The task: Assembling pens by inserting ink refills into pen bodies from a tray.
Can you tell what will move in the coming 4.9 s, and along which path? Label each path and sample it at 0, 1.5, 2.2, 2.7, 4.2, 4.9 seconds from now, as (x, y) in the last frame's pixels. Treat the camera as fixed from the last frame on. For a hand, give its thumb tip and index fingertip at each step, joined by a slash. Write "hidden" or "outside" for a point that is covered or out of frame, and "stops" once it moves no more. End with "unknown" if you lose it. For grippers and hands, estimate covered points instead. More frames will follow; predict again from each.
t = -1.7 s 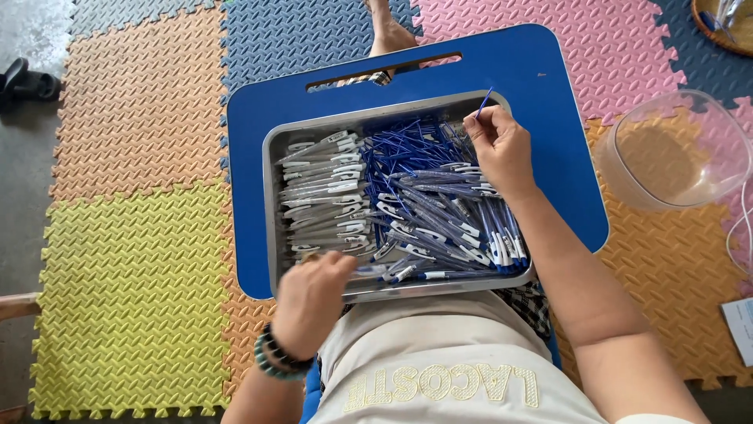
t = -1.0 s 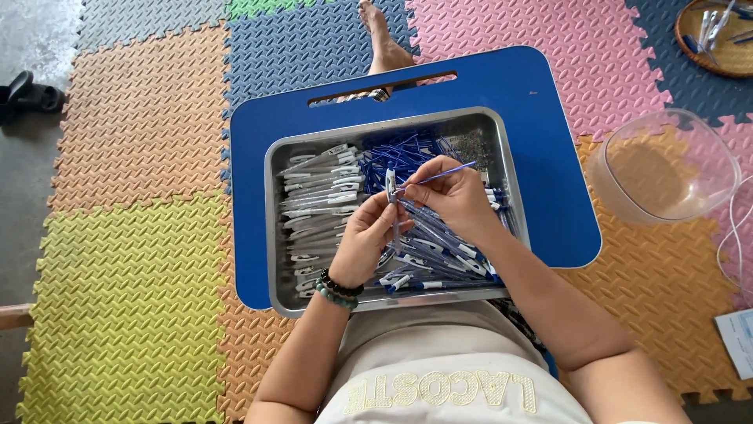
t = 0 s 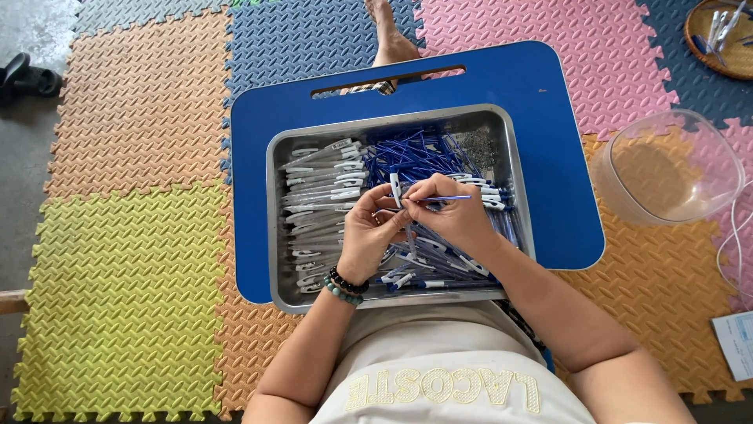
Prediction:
blue ink refill: (440, 199) hidden (419, 171) (420, 183) (490, 127) (452, 178)
clear pen with white clip: (402, 213) (408, 242) (404, 235) (386, 230) hidden hidden
left hand: (407, 211)/(392, 186) (417, 241)/(415, 215) (409, 227)/(408, 209) (388, 210)/(398, 205) (378, 213)/(389, 203) (364, 180)/(371, 162)
right hand: (404, 206)/(413, 202) (451, 143)/(436, 143) (415, 169)/(403, 182) (430, 165)/(419, 177) (495, 126)/(480, 130) (414, 184)/(420, 173)

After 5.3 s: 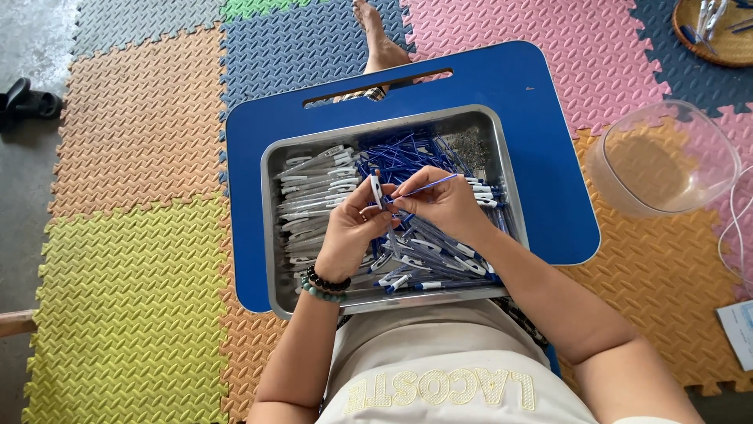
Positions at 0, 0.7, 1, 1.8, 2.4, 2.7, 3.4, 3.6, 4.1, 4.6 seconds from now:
blue ink refill: (425, 187) (424, 196) (423, 206) (438, 178) (427, 158) (396, 193) (402, 196) (405, 188) (481, 131) (493, 129)
clear pen with white clip: (385, 212) (390, 216) (390, 216) (394, 230) (379, 242) (380, 243) (362, 235) (358, 234) (321, 204) hidden
left hand: (390, 216)/(375, 173) (396, 216)/(382, 171) (397, 217)/(382, 173) (398, 235)/(398, 208) (381, 233)/(381, 206) (382, 229)/(383, 197) (369, 214)/(381, 211) (364, 211)/(376, 208) (322, 209)/(320, 203) (378, 211)/(387, 207)
right hand: (398, 205)/(406, 195) (393, 206)/(407, 201) (387, 209)/(400, 205) (404, 187)/(406, 191) (406, 175)/(411, 152) (408, 171)/(398, 188) (420, 173)/(402, 179) (424, 169)/(404, 170) (470, 129)/(466, 133) (482, 126)/(477, 126)

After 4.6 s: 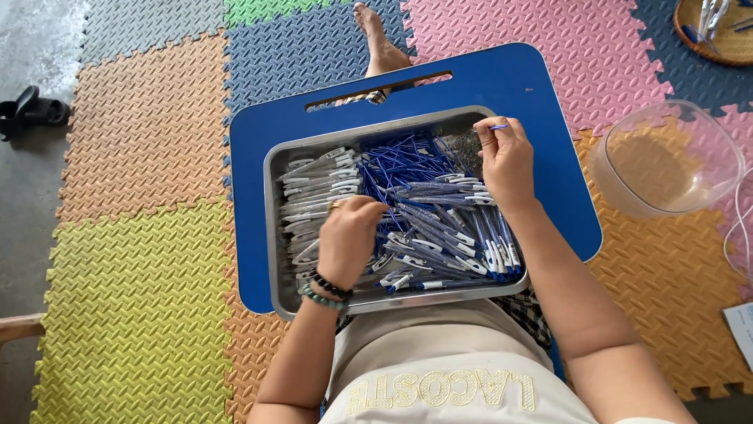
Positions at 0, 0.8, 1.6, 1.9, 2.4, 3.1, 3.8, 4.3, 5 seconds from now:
blue ink refill: (492, 128) (498, 127) (427, 181) (426, 184) (423, 201) (470, 149) (432, 172) (409, 186) (436, 166)
clear pen with white clip: hidden (455, 231) (392, 214) (392, 214) (391, 214) (395, 243) (382, 242) (366, 245) (315, 209)
left hand: (379, 211)/(388, 207) (422, 212)/(434, 200) (387, 209)/(389, 183) (387, 208)/(389, 183) (386, 210)/(387, 185) (392, 236)/(401, 210) (376, 220)/(390, 197) (367, 225)/(383, 207) (313, 212)/(308, 197)
right hand: (481, 126)/(475, 126) (466, 135)/(474, 132) (396, 197)/(406, 189) (395, 199)/(405, 193) (395, 202)/(391, 198) (439, 144)/(428, 151) (400, 187)/(391, 200) (416, 174)/(408, 176) (411, 204)/(409, 202)

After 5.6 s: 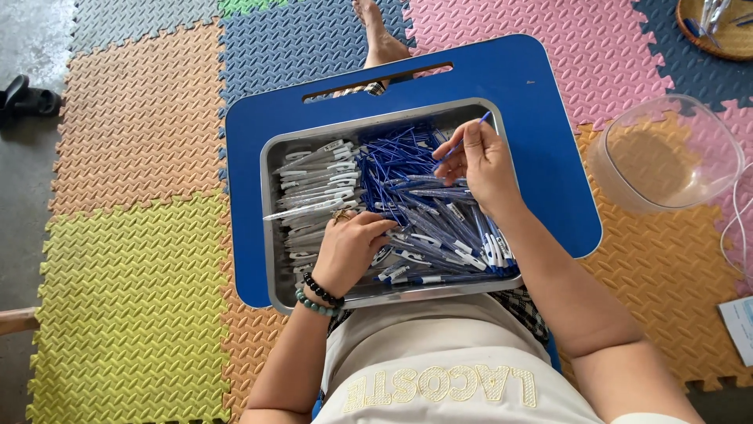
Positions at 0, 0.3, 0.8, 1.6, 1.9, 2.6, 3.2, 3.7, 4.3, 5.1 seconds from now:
blue ink refill: (464, 139) (457, 135) (415, 229) (406, 236) (423, 208) (474, 122) (407, 228) (389, 223) (437, 164) (445, 193)
clear pen with white clip: hidden hidden hidden hidden hidden hidden hidden hidden (372, 204) (401, 222)
left hand: (391, 239)/(395, 229) (382, 240)/(388, 229) (400, 255)/(407, 232) (407, 275)/(418, 262) (408, 274)/(418, 264) (374, 225)/(378, 212) (343, 271)/(339, 262) (305, 222)/(307, 199) (370, 208)/(349, 193) (405, 226)/(396, 183)
right hand: (476, 123)/(455, 143) (437, 151)/(436, 143) (426, 227)/(424, 223) (418, 230)/(416, 224) (410, 238)/(411, 233) (464, 131)/(452, 141) (405, 235)/(412, 229) (391, 251)/(398, 243) (415, 180)/(414, 178) (410, 203)/(415, 196)

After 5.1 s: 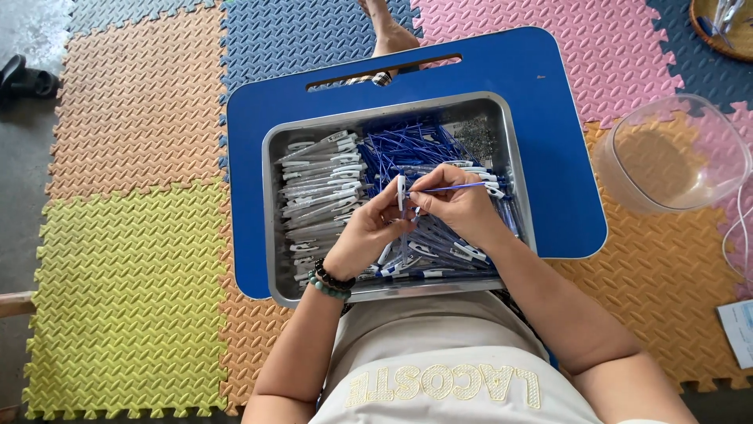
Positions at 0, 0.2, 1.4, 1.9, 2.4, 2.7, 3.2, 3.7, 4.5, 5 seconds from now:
blue ink refill: (449, 188) (450, 193) (440, 167) (471, 105) (429, 168) (443, 170) (439, 176) (510, 133) (451, 150) (439, 141)
clear pen with white clip: (404, 217) (403, 215) (402, 230) (388, 236) (385, 231) (367, 244) (358, 245) (318, 212) (307, 220) (307, 220)
blue ink refill: hidden hidden hidden (422, 127) (410, 166) (403, 187) (409, 179) (495, 116) hidden hidden
left hand: (407, 221)/(399, 177) (404, 221)/(399, 178) (403, 232)/(400, 195) (388, 239)/(392, 200) (383, 220)/(384, 188) (374, 223)/(382, 207) (364, 224)/(376, 216) (314, 212)/(323, 202) (376, 216)/(391, 209) (379, 234)/(379, 219)
right hand: (413, 197)/(419, 190) (411, 203)/(421, 197) (395, 183)/(403, 185) (433, 98)/(420, 108) (400, 170)/(392, 191) (415, 163)/(398, 175) (415, 173)/(400, 180) (487, 114)/(487, 120) (427, 157)/(422, 135) (419, 168)/(426, 161)

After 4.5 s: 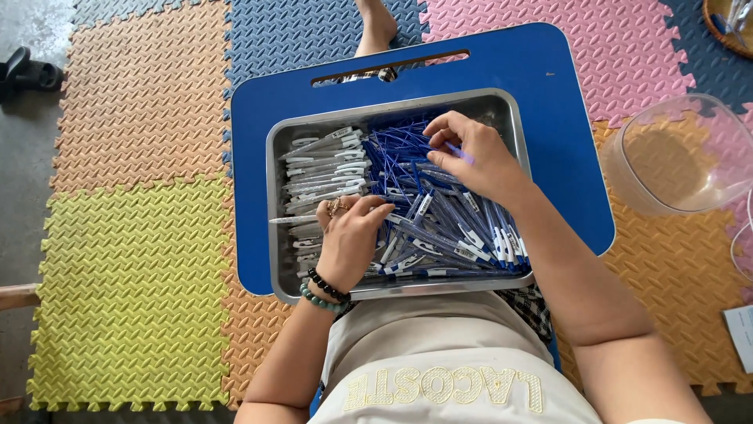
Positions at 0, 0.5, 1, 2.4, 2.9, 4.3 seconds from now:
blue ink refill: (455, 150) (443, 140) (440, 157) (433, 218) (453, 170) (422, 177)
clear pen with white clip: (425, 233) (412, 234) (387, 219) (399, 213) (407, 233) (383, 255)
left hand: (380, 216)/(394, 209) (382, 233)/(382, 219) (373, 203)/(369, 176) (396, 213)/(388, 181) (405, 225)/(406, 195) (384, 227)/(395, 215)
right hand: (431, 157)/(426, 135) (423, 168)/(430, 161) (415, 174)/(414, 169) (403, 209)/(412, 209) (414, 178)/(418, 184) (426, 172)/(408, 180)

